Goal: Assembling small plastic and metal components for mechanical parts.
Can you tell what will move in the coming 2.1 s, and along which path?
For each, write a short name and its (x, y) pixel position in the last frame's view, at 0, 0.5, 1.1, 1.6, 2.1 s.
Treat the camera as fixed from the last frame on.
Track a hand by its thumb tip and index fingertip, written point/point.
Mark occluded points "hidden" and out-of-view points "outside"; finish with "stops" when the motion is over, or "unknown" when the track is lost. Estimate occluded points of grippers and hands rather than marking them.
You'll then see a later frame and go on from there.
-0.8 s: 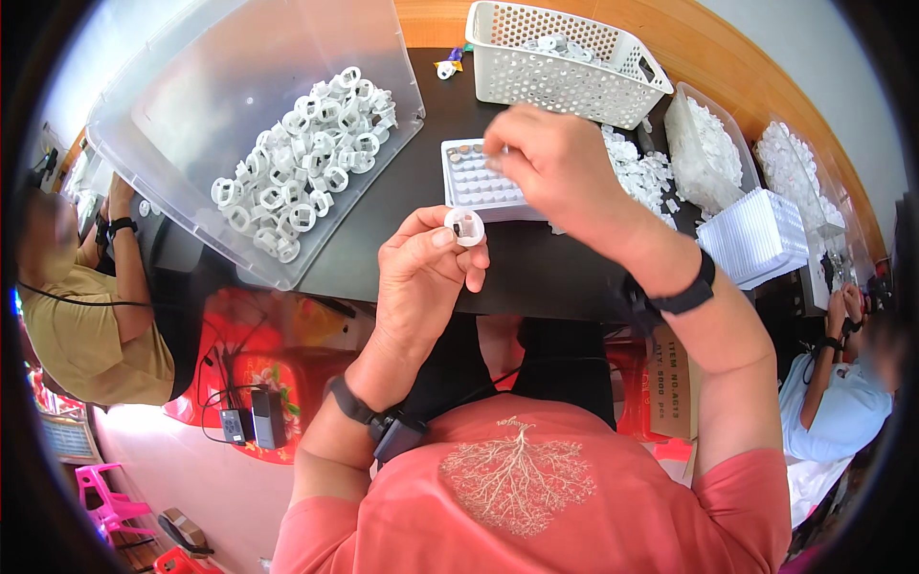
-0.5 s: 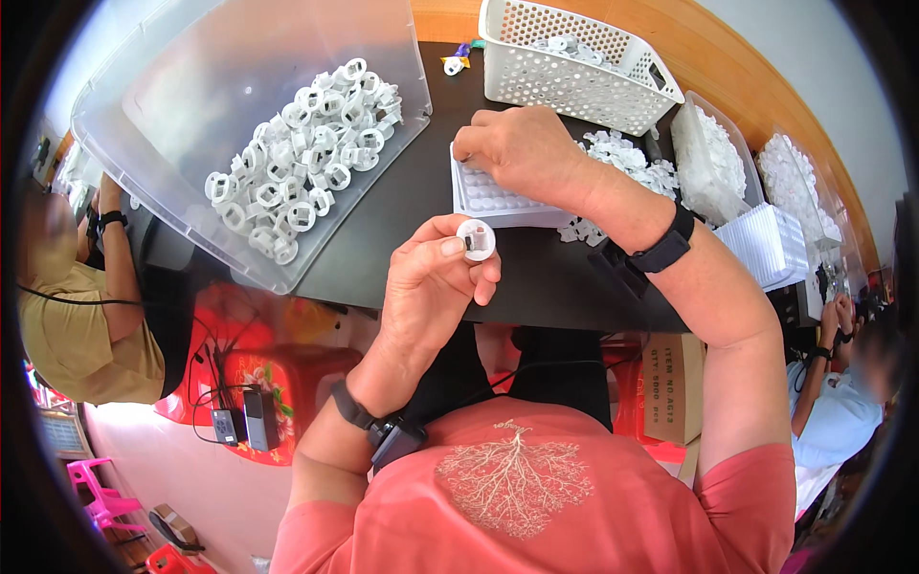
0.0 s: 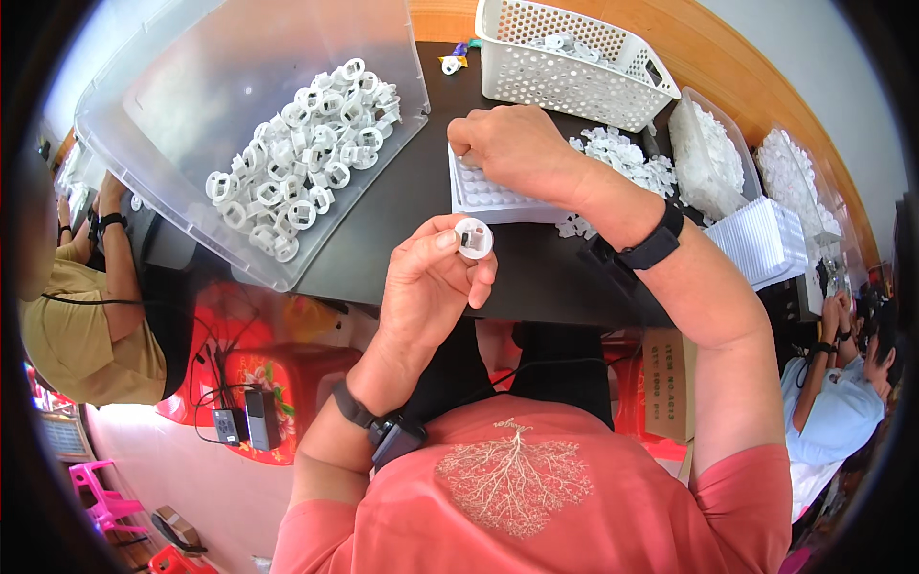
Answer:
round white plastic housing: (472, 238) (464, 224) (489, 221) (488, 239) (489, 248)
small metal button cell: (475, 229) (482, 282) (461, 319) (505, 256) (496, 249)
left hand: (446, 233)/(473, 225) (440, 220)/(461, 204) (465, 219)/(486, 202) (461, 237)/(479, 216) (469, 246)/(489, 229)
right hand: (472, 152)/(469, 152) (495, 279)/(505, 274) (475, 326)/(473, 317) (510, 270)/(516, 257) (510, 252)/(510, 248)

